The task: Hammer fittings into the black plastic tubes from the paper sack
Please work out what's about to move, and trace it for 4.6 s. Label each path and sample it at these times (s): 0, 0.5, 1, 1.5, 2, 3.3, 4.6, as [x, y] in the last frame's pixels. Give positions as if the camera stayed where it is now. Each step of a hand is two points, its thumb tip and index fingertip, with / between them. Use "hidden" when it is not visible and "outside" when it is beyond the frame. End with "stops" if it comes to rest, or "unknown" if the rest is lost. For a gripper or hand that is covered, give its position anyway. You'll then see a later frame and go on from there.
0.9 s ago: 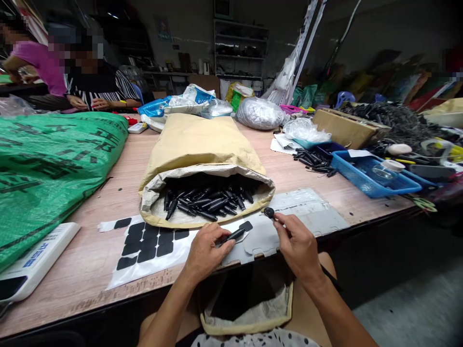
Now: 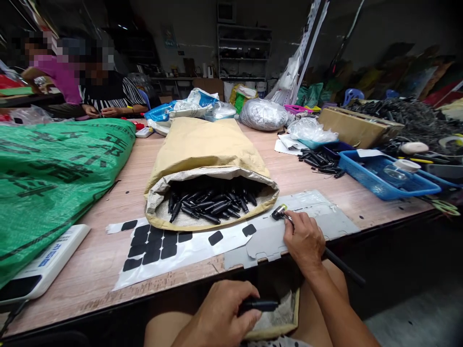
small hammer with black handle: [288, 219] [288, 219] [287, 218] [288, 218] [258, 238] [293, 214] [291, 214]
black plastic tube: hidden hidden [215, 212] [238, 239] [237, 240] [242, 240] hidden
left hand: [255, 313]/[260, 306] [246, 264]/[249, 260] [221, 214]/[220, 212] [235, 242]/[236, 238] [234, 245]/[235, 240] [240, 250]/[241, 246] [179, 212]/[173, 213]
right hand: [288, 221]/[287, 212] [289, 220]/[287, 212] [289, 220]/[286, 212] [291, 221]/[287, 214] [260, 241]/[250, 234] [291, 216]/[290, 210] [291, 216]/[290, 209]

